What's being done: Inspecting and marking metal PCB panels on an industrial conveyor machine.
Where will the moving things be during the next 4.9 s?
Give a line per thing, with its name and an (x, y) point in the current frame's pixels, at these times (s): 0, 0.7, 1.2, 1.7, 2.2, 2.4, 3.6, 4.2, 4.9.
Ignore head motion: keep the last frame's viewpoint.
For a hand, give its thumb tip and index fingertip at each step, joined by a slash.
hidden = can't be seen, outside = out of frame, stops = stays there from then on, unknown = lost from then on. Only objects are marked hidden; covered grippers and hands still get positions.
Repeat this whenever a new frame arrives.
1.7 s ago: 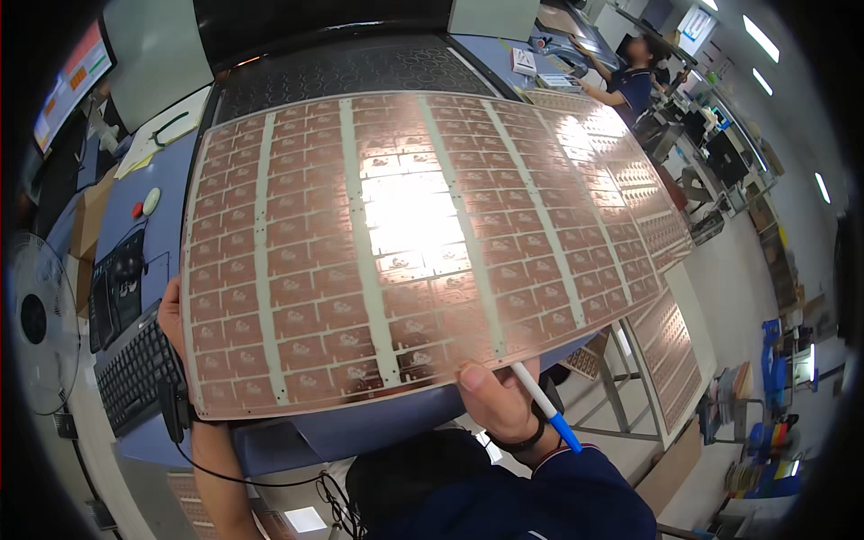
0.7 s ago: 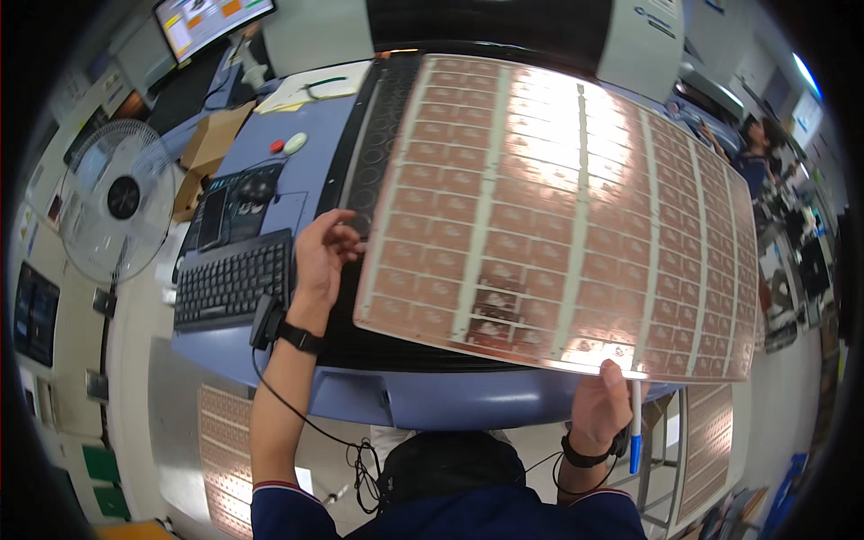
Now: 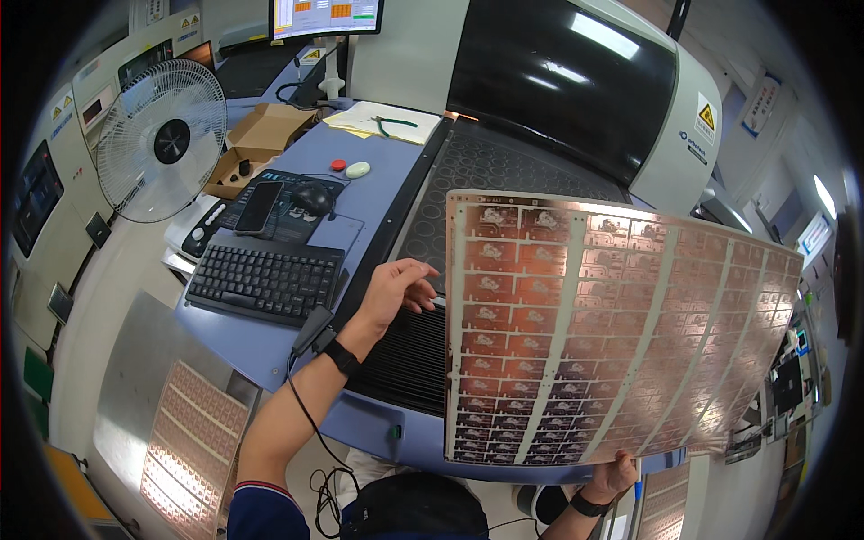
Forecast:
copper PCB panel: (632, 337) (575, 218) (555, 213) (536, 265) (533, 270) (547, 272) (506, 169) hidden hidden
white marker pen with blue cap: (639, 479) (714, 309) (607, 275) (529, 346) (516, 358) (516, 359) (531, 383) (528, 378) (532, 374)
left hand: (422, 265)/(434, 275) (449, 291)/(452, 286) (443, 307)/(440, 274) (434, 311)/(424, 277) (406, 297)/(388, 275) (302, 284)/(283, 263) (503, 351)/(497, 341) (501, 350)/(500, 338) (494, 350)/(496, 339)
right hand: (622, 463)/(632, 422) (699, 256)/(706, 245) (600, 253)/(617, 219) (517, 336)/(532, 313) (503, 356)/(516, 322) (506, 356)/(519, 322) (512, 357)/(522, 321) stops

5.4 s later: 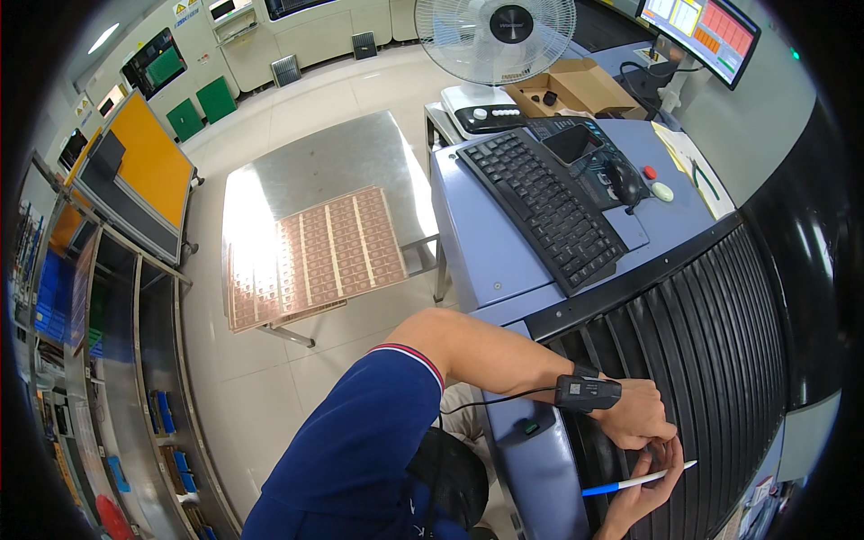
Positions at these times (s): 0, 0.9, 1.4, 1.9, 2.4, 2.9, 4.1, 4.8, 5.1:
copper PCB panel: (782, 319) (782, 319) (782, 319) (782, 319) (782, 319) (782, 319) (782, 319) (782, 319) (701, 376)
white marker pen with blue cap: (639, 481) (639, 479) (639, 478) (638, 479) (638, 479) (638, 478) (638, 480) (687, 476) (697, 472)
right hand: (650, 454)/(674, 436) (650, 452)/(675, 435) (649, 452)/(674, 435) (651, 453)/(674, 435) (651, 453)/(674, 434) (651, 453)/(673, 435) (650, 453)/(673, 435) (701, 457)/(718, 444) (704, 455)/(716, 448)

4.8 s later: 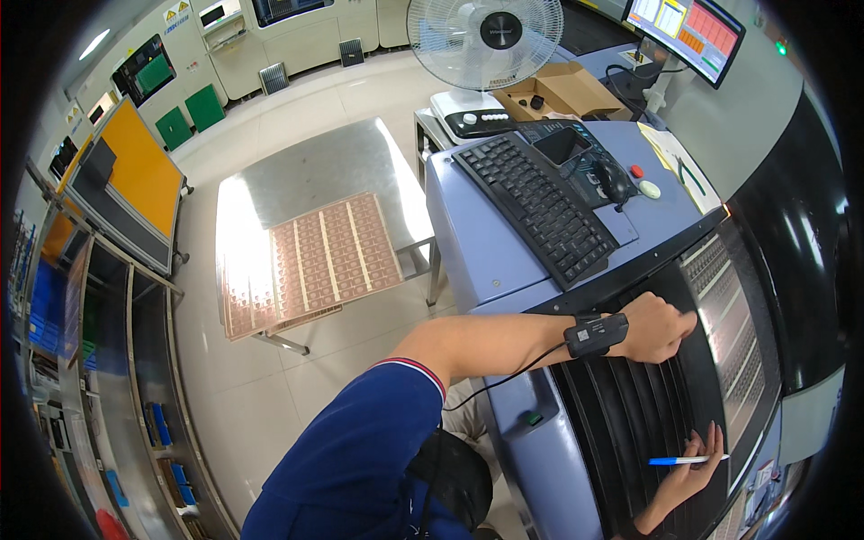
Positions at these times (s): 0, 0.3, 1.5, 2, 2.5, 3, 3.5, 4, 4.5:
copper PCB panel: (729, 337) (696, 363) (697, 361) (702, 379) (710, 386) (716, 401) (777, 367) (777, 367) hidden
white marker pen with blue cap: (689, 460) (698, 457) (675, 467) (648, 471) (645, 457) (645, 447) (634, 468) (632, 479) (628, 479)
left hand: (674, 342)/(676, 329) (651, 327)/(652, 303) (647, 363)/(653, 320) (638, 356)/(642, 315) (625, 301)/(620, 263) (579, 253)/(579, 243) (632, 429)/(646, 426) (626, 432)/(637, 432) (625, 430)/(635, 430)
right hand: (701, 440)/(717, 428) (704, 440)/(715, 433) (687, 436)/(693, 422) (663, 445)/(677, 434) (654, 440)/(674, 432) (654, 435)/(670, 430) (639, 446)/(670, 424) (635, 458)/(673, 429) (627, 459)/(673, 430)

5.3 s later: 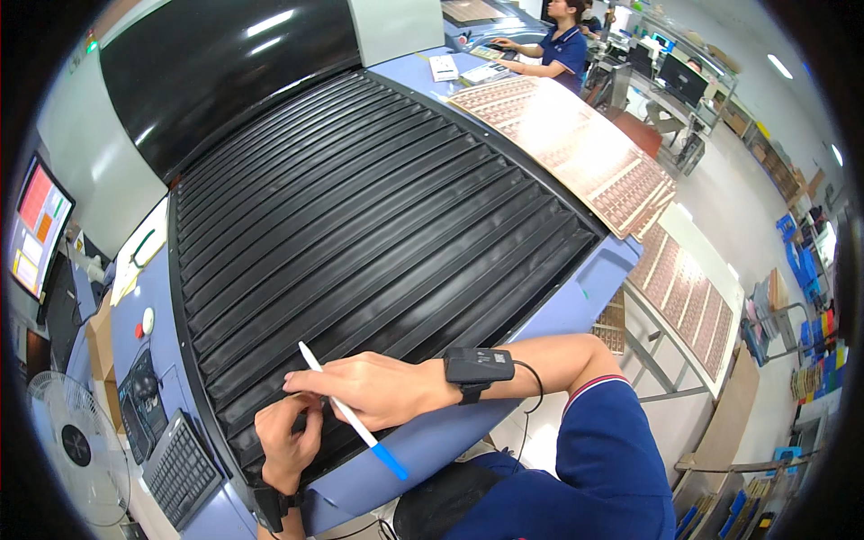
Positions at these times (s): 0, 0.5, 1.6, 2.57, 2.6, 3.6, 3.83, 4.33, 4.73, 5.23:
copper PCB panel: (214, 141) (214, 141) (214, 141) (214, 141) (214, 141) (214, 141) (214, 141) (214, 141) (214, 141) (288, 246)
white marker pen with blue cap: (351, 413) (346, 413) (338, 418) (352, 415) (350, 414) (371, 396) (370, 384) (367, 355) (378, 299) (393, 246)
left hand: (314, 404)/(312, 402) (312, 401)/(310, 396) (305, 405)/(302, 399) (320, 407)/(317, 404) (321, 405)/(318, 401) (333, 393)/(329, 384) (332, 393)/(328, 384) (230, 364)/(223, 364) (223, 362)/(217, 365) (239, 361)/(210, 355)
right hand: (337, 410)/(292, 379) (333, 414)/(296, 386) (330, 418)/(300, 394) (339, 411)/(287, 383) (342, 410)/(290, 382) (348, 386)/(306, 374) unknown

